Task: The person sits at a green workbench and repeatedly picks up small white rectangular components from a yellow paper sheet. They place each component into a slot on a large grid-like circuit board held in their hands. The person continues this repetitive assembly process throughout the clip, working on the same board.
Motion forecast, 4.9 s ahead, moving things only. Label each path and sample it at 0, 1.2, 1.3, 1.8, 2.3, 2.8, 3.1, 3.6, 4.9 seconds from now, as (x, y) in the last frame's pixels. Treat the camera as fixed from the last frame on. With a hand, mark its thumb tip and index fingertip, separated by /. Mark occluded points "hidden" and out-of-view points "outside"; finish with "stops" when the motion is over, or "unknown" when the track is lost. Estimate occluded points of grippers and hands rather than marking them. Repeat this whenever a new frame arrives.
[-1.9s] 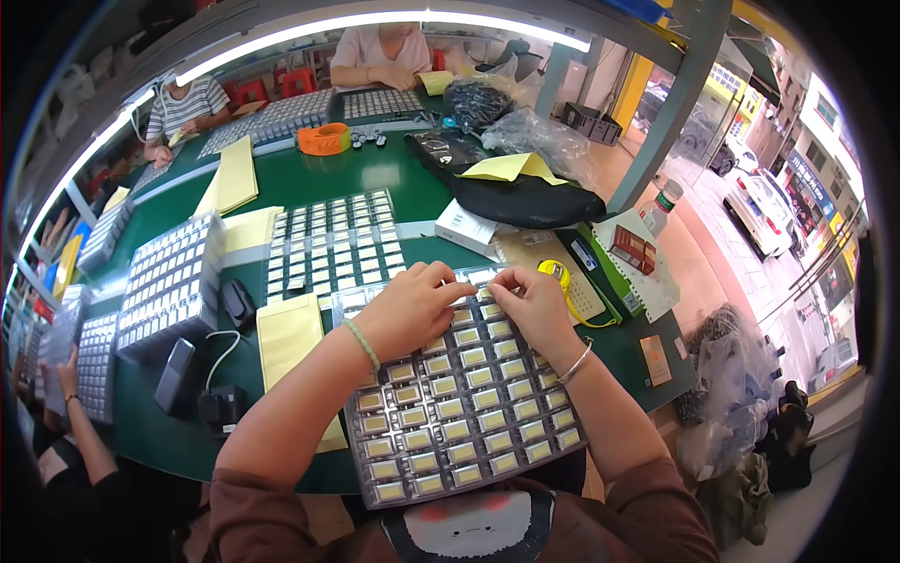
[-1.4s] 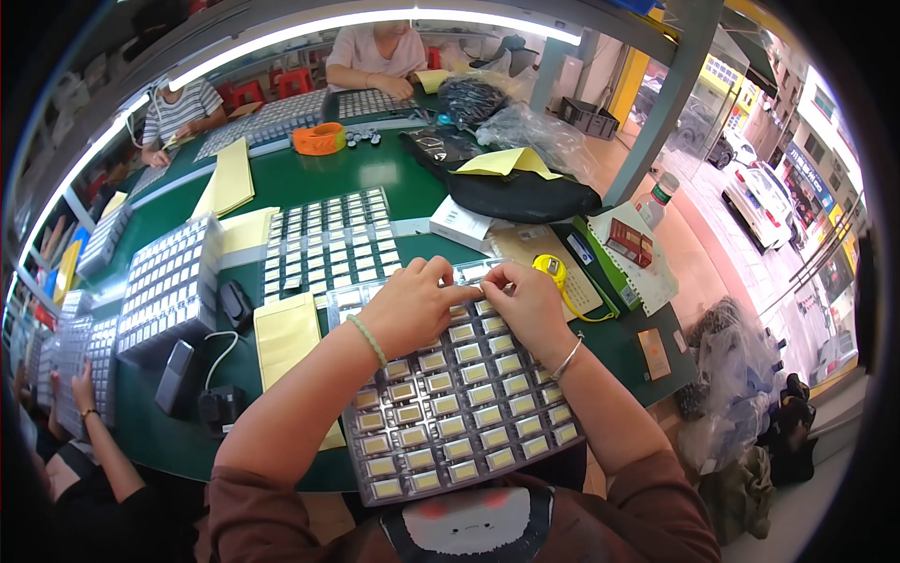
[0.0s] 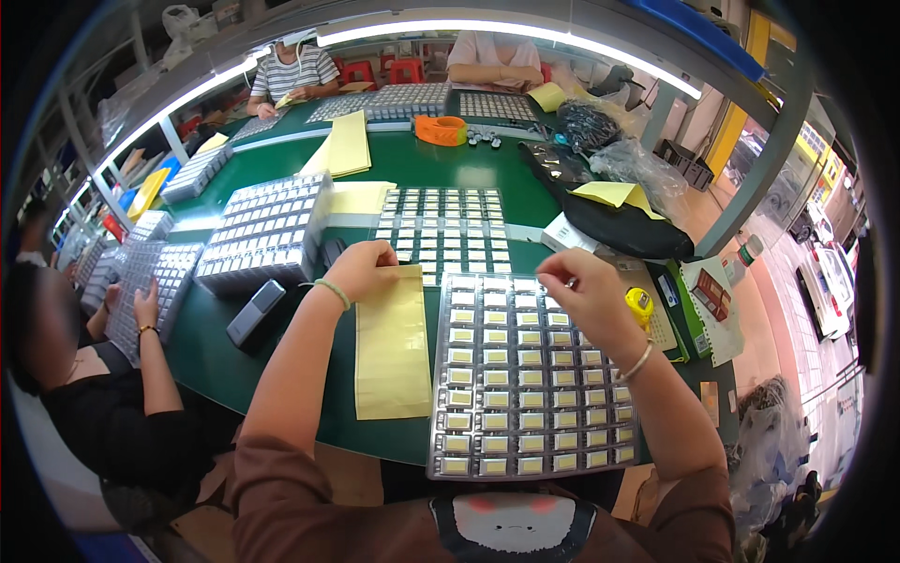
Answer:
yellow paper sheet: (391, 342) (394, 345) (393, 346) (412, 340) (412, 340) (412, 340) (412, 340) (412, 340) (395, 356)
small pale yellow sticker: hidden (425, 267) (445, 259) (549, 295) (558, 283) (558, 296) (555, 299) (551, 300) hidden
left hand: (399, 278)/(391, 269) (413, 260)/(408, 262) (413, 268)/(408, 267) (521, 298)/(533, 290) (557, 292)/(554, 286) (526, 293)/(538, 267) (527, 305)/(545, 281) (526, 304)/(546, 280) (402, 302)/(393, 284)
right hand: (544, 280)/(544, 275) (433, 267)/(439, 264) (449, 256)/(456, 250) (559, 293)/(563, 298) (562, 283)/(561, 286) (564, 296)/(568, 302) (565, 298)/(570, 304) (561, 298)/(568, 306) (566, 276)/(572, 273)

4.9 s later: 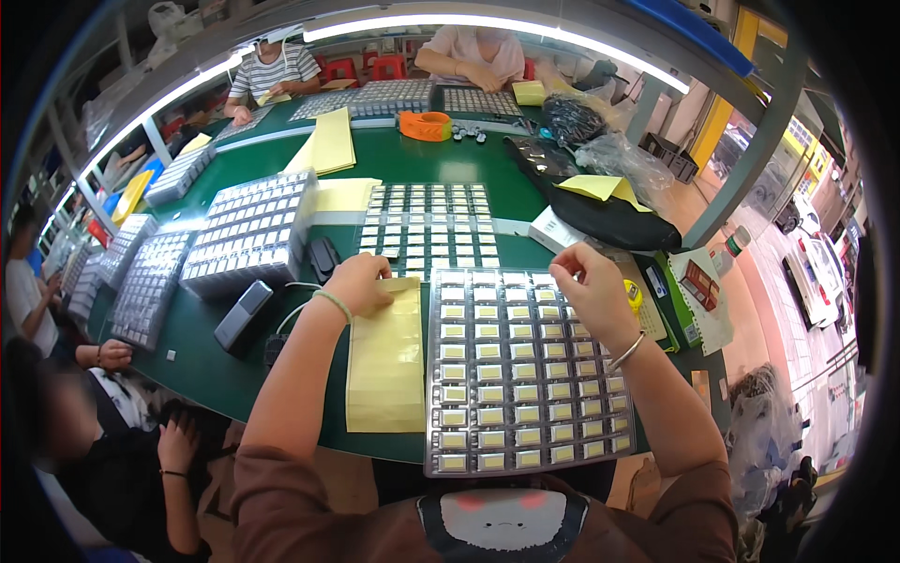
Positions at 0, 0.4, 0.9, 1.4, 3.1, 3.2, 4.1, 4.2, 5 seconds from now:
yellow paper sheet: (385, 355) (387, 359) (389, 370) (381, 363) (381, 363) (381, 363) (381, 363) (381, 363) (380, 382)
small pale yellow sticker: hidden hidden (403, 280) (509, 263) (514, 291) (514, 292) hidden hidden hidden
left hand: (390, 300)/(380, 281) (402, 279)/(397, 280) (397, 278)/(395, 286) (384, 278)/(384, 264) (489, 300)/(517, 267) (487, 299)/(516, 268) (386, 309)/(379, 285) (383, 307)/(376, 287) (372, 317)/(359, 301)
right hand: (555, 269)/(560, 266) (426, 282)/(423, 269) (421, 289)/(423, 288) (519, 259)/(522, 262) (518, 289)/(531, 298) (518, 290)/(532, 298) (529, 254)/(534, 255) (513, 253)/(520, 252) (453, 275)/(455, 266)

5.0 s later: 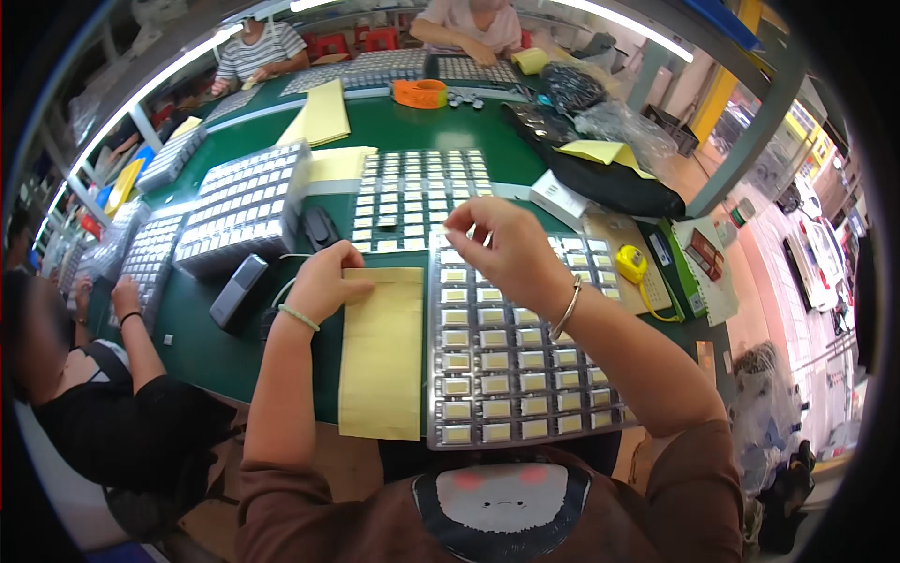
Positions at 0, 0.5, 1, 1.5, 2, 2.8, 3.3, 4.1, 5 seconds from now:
yellow paper sheet: (381, 353) (379, 333) (383, 334) (379, 347) (379, 347) (379, 347) (379, 347) (379, 347) (378, 336)
small pale yellow sticker: hidden hidden (400, 242) (480, 236) (494, 253) (488, 256) (485, 260) hidden hidden
left hand: (370, 286)/(357, 270) (373, 240)/(367, 237) (379, 238)/(370, 237) (375, 257)/(363, 236) (462, 255)/(471, 231) (464, 264)/(476, 240) (460, 269)/(480, 249) (376, 301)/(360, 265) (383, 241)/(382, 235)
right hand: (453, 238)/(455, 229) (407, 246)/(405, 241) (410, 251)/(413, 245) (489, 233)/(489, 236) (501, 249)/(505, 253) (496, 252)/(500, 256) (493, 256)/(504, 255) (498, 251)/(508, 249) (413, 253)/(408, 227)

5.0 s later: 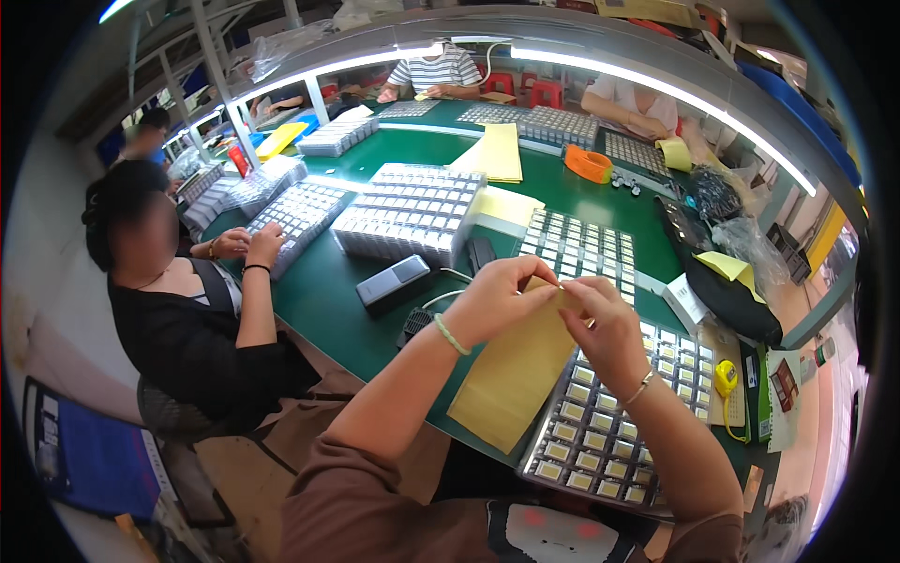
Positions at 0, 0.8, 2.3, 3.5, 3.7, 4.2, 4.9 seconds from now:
small pale yellow sticker: hidden (556, 287) (608, 324) (593, 323) stops
left hand: (550, 291)/(548, 285) (543, 285)/(543, 282) (523, 298)/(526, 277) (587, 311)/(587, 299) (586, 313)/(588, 301) (584, 321)/(588, 306) (572, 331)/(589, 327)
right hand: (572, 310)/(575, 288) (565, 306)/(563, 286) (615, 320)/(617, 328) (602, 321)/(607, 330) (602, 321)/(607, 331) (603, 321)/(607, 332) (609, 314)/(611, 334)

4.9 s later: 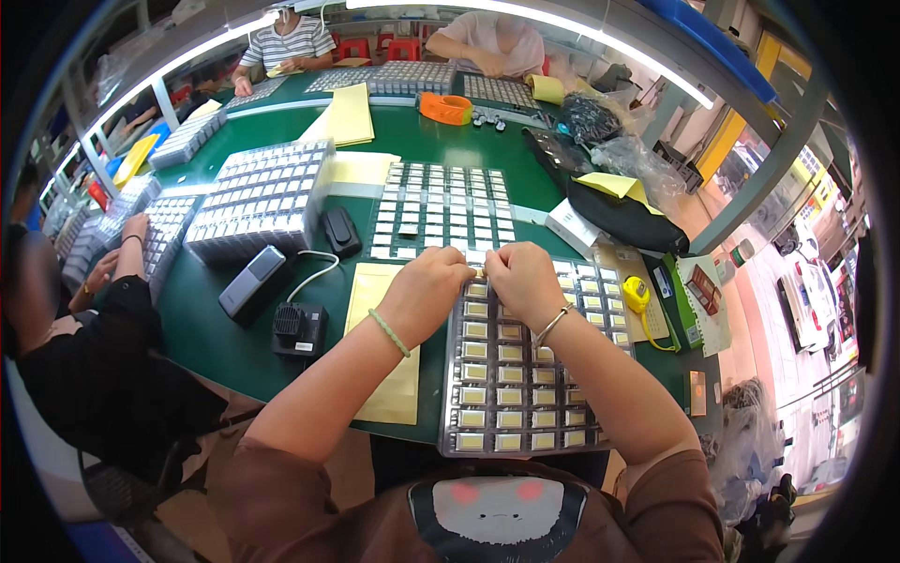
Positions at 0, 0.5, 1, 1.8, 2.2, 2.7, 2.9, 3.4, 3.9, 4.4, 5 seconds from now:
yellow paper sheet: (387, 349) (387, 349) (387, 349) (395, 358) (385, 360) (394, 359) (397, 357) (399, 351) stops
small pale yellow sticker: hidden hidden hidden hidden hidden hidden hidden (407, 270) (485, 247) (474, 252) (472, 255)
left hand: (451, 284)/(470, 275) (452, 283)/(469, 276) (390, 273)/(384, 255) (389, 268)/(381, 261) (379, 263)/(378, 257) (372, 266)/(372, 260) (375, 264)/(374, 261) (371, 257)/(369, 254) (429, 263)/(424, 226) (454, 271)/(457, 230) (458, 270)/(462, 235)
right hand: (488, 257)/(497, 276) (503, 279)/(488, 268) (512, 280)/(493, 266) (421, 280)/(415, 255) (412, 272)/(403, 254) (412, 271)/(409, 261) (416, 270)/(409, 255) (420, 270)/(425, 263) (489, 243)/(495, 252) (481, 244)/(488, 255) (481, 248)/(486, 258)

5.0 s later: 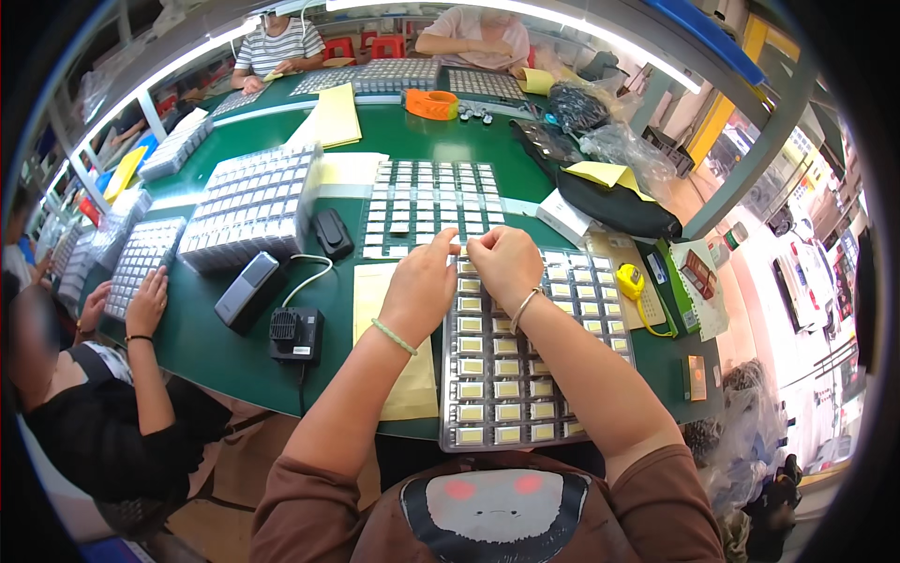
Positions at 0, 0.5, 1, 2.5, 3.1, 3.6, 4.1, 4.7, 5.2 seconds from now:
small pale yellow sticker: hidden hidden hidden hidden hidden hidden (411, 257) (510, 247) (496, 251)
left hand: (450, 266)/(452, 231) (445, 267)/(456, 245) (440, 265)/(455, 244) (382, 307)/(359, 272) (372, 261)/(377, 256) (398, 253)/(395, 263) (399, 252)/(398, 264) (431, 258)/(429, 224) (469, 258)/(478, 222)
right hand: (473, 243)/(478, 253) (463, 246)/(477, 257) (476, 241)/(488, 237) (493, 253)/(472, 232) (458, 256)/(451, 241) (422, 264)/(420, 251) (422, 261)/(428, 254) (515, 243)/(519, 251) (502, 241)/(507, 254)

